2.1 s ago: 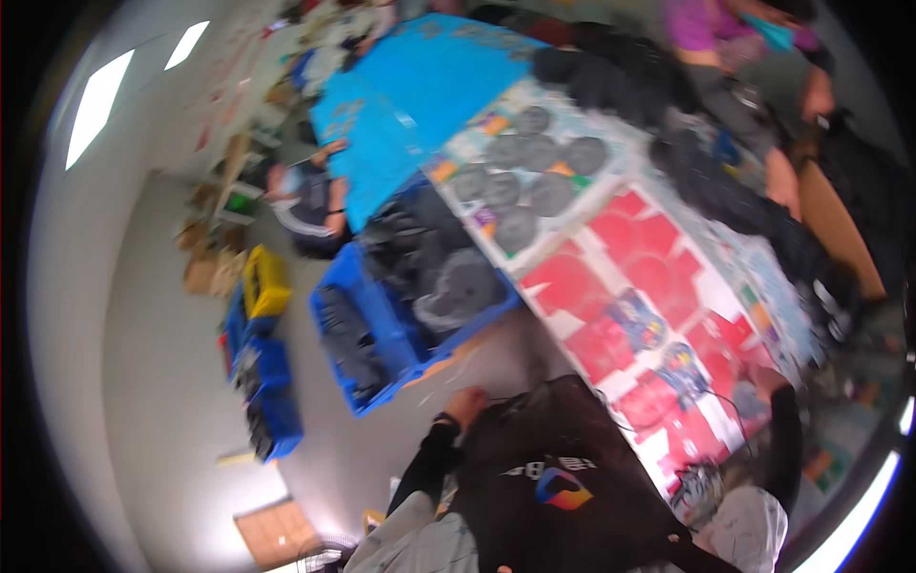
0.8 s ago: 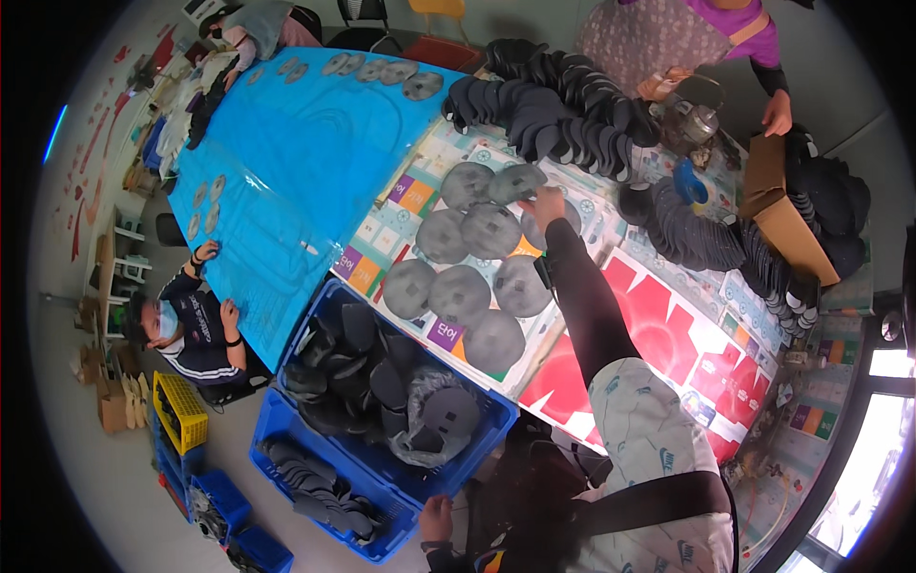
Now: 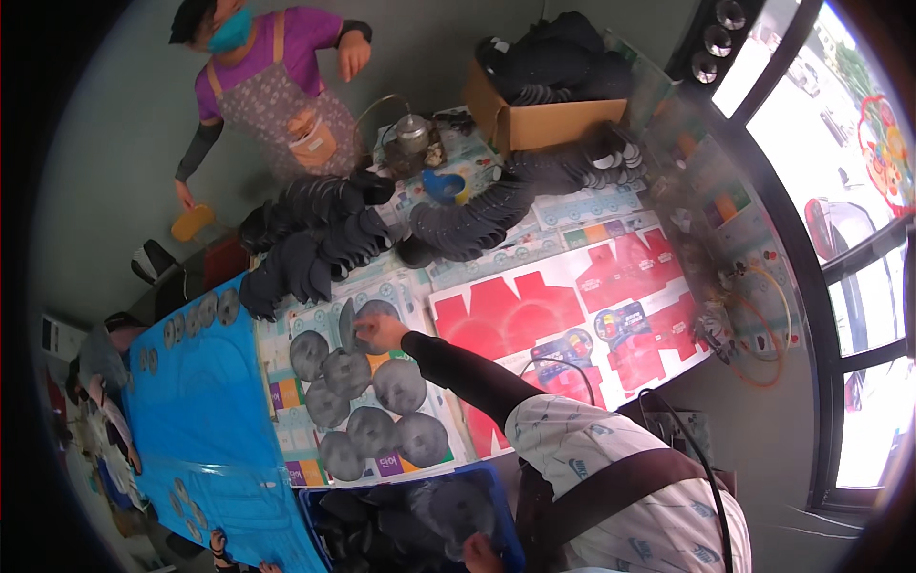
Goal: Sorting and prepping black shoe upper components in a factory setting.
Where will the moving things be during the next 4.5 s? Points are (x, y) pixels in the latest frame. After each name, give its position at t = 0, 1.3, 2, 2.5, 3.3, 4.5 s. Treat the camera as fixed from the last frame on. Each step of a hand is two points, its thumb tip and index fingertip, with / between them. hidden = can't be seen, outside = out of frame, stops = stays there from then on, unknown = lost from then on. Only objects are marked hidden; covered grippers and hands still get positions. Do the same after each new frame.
grey round fabric piece: (348, 325) (374, 316) stops
left hand: (485, 531)/(478, 527) (570, 442)/(561, 436) (503, 553)/(502, 544) outside outside (390, 458)/(394, 453)
right hand: (359, 341)/(353, 328) (611, 92)/outside unknown

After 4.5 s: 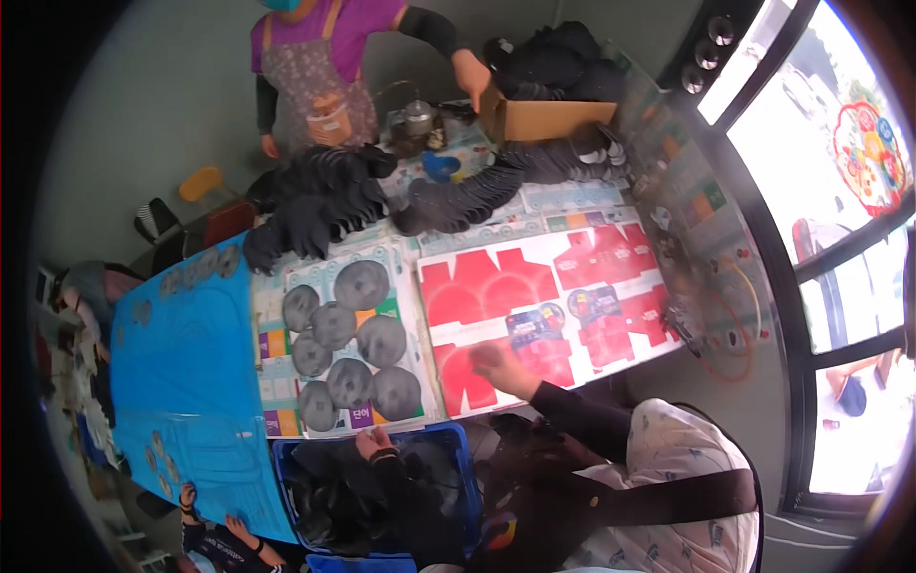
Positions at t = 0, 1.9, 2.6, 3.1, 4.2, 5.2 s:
printed sheet with grey discs: (348, 347) (218, 410) stops
left hand: (359, 427)/(363, 423) (301, 432)/(282, 426) (429, 551)/(423, 532) outside/(469, 555) (486, 562)/(483, 557) (460, 568)/(457, 561)
right hand: (472, 366)/(469, 348) (401, 437)/(368, 416) outside outside (516, 468)/(517, 458) (463, 484)/(465, 480)

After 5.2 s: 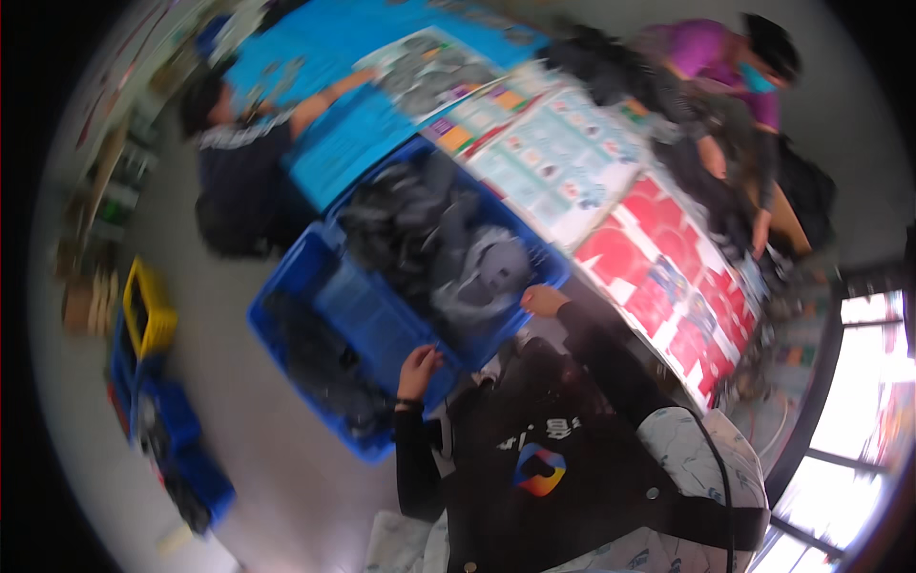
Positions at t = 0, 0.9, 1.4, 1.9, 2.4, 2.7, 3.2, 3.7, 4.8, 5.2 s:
black stack with white label: hidden hidden (300, 362) (356, 410) (457, 375) (412, 375) (367, 374) (343, 413) stops
left hand: (432, 349)/(435, 343) (341, 391)/(311, 407) (317, 361)/(285, 376) (404, 404)/(329, 379) (450, 374)/(445, 371) (415, 374)/(410, 364) (380, 373)/(378, 367) (338, 414)/(336, 418) (384, 352)/(413, 323) (483, 325)/(516, 308)
right hand: (524, 303)/(526, 304) (466, 348)/(468, 346) (526, 373)/(529, 372) (398, 385)/(398, 372) (474, 365)/(480, 350) (434, 359)/(433, 346) (396, 363)/(400, 348) (520, 344)/(523, 327) (351, 465)/(310, 390) (430, 379)/(367, 353)

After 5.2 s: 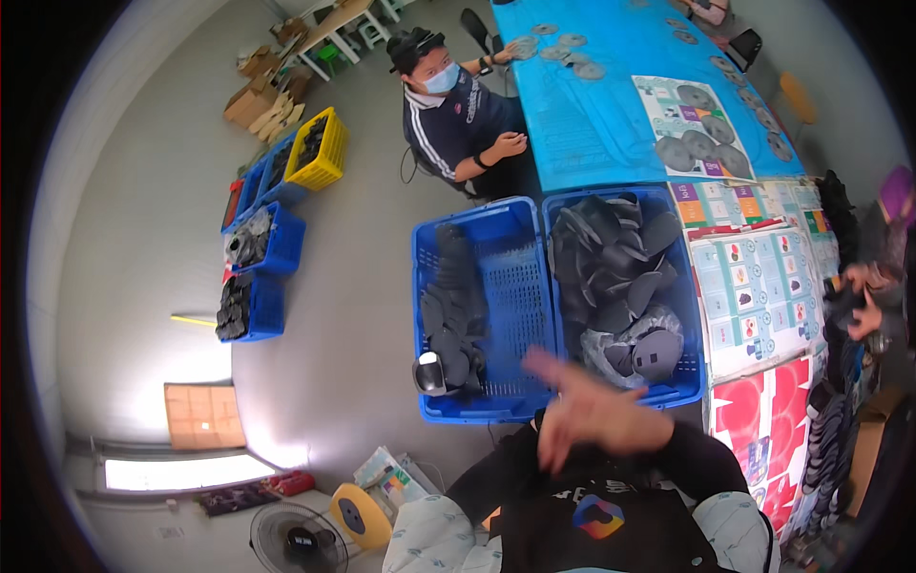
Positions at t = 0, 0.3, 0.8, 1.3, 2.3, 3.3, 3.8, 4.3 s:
bunch of black shoe pieces: (587, 269) (587, 269) (591, 250) (588, 245) (586, 230) stops
left hand: (616, 410)/(646, 411) (600, 344)/(607, 340) (587, 294)/(563, 286) (576, 296)/(554, 289) (592, 327)/(572, 289) (577, 381)/(574, 363) (645, 351)/(646, 330) (591, 293)/(605, 278)
right hand: (570, 447)/(530, 386) (637, 348)/(591, 314) (619, 244)/(615, 244) (612, 246)/(620, 237) (618, 268)/(611, 242) (593, 305)/(591, 297) (593, 338)/(589, 335) (554, 425)/(527, 400)

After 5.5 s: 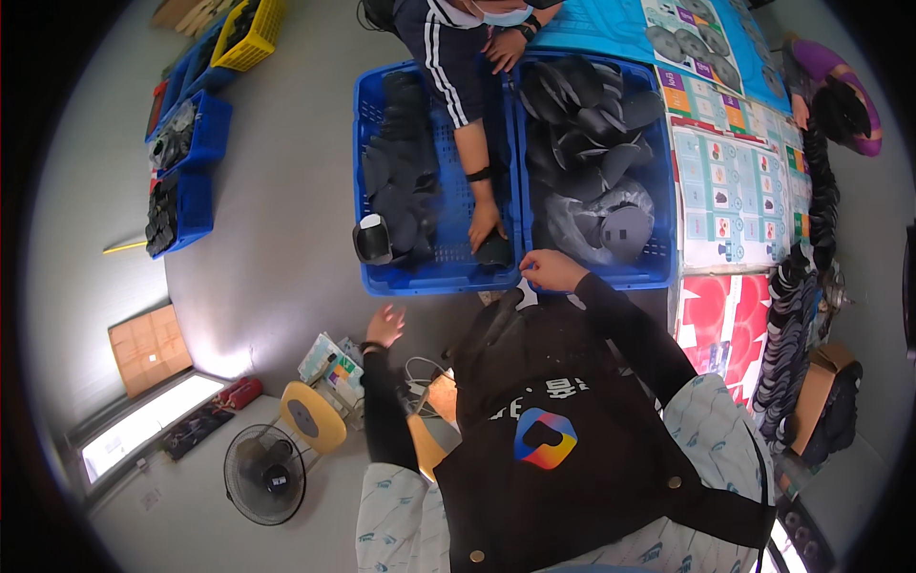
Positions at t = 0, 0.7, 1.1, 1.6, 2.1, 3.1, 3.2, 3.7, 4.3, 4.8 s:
nested stack of black shoe pieces: hidden hidden hidden hidden hidden hidden hidden (559, 151) (589, 175) (610, 191)
left hand: (402, 308)/(397, 307) (372, 277)/(364, 267) (382, 265)/(380, 255) (375, 276)/(371, 263) (367, 275)/(366, 261) (533, 257)/(531, 242) (547, 242)/(543, 229) (549, 138)/(550, 135) (588, 175)/(579, 167) (609, 189)/(604, 179)
right hand: (528, 272)/(528, 269) (500, 280)/(502, 278) (504, 278)/(510, 270) (495, 280)/(502, 273) (489, 301)/(491, 303) (590, 101)/(608, 96) (595, 82)/(614, 75) (635, 161)/(645, 154) (597, 180)/(606, 169) (625, 185)/(634, 181)

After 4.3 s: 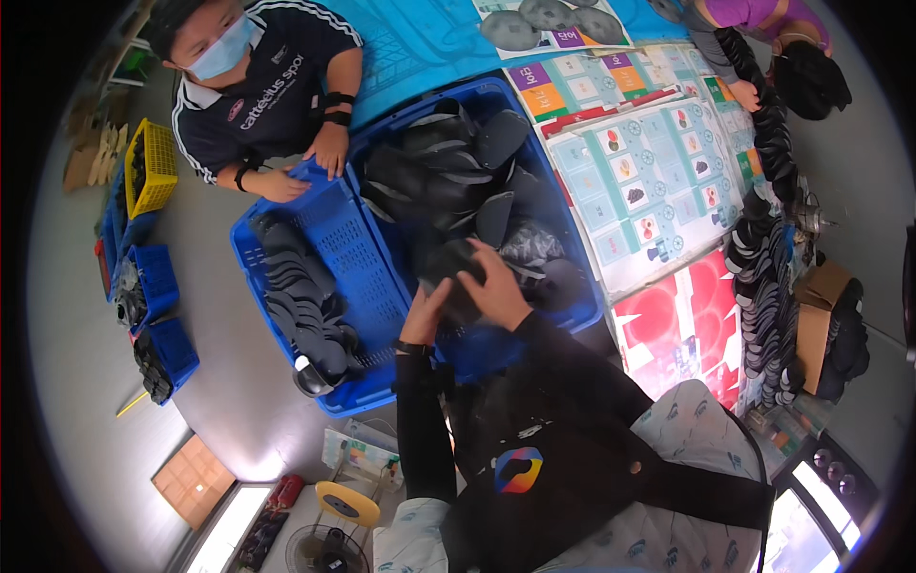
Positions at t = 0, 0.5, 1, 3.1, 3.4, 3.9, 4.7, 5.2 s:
nested stack of black shoe pieces: (455, 272) (481, 282) (459, 295) (370, 320) (408, 334) (422, 342) (403, 324) (424, 346)
black curved shoe piece: hidden hidden hidden (436, 276) (436, 276) (436, 276) (381, 316) (414, 323)
black curved shoe piece: hidden hidden hidden hidden (396, 264) (396, 264) (396, 264) (385, 246)
left hand: (448, 281)/(447, 260) (480, 279)/(477, 262) (455, 291)/(448, 277) (386, 336)/(353, 311) (407, 356)/(397, 322) (401, 324)/(406, 315) (383, 308)/(394, 299) (403, 312)/(404, 306)
right hand: (464, 274)/(472, 253) (494, 271)/(504, 260) (535, 182)/(544, 188) (389, 331)/(362, 298) (421, 341)/(403, 327) (408, 312)/(404, 302) (372, 326)/(380, 326) (420, 265)/(411, 245)

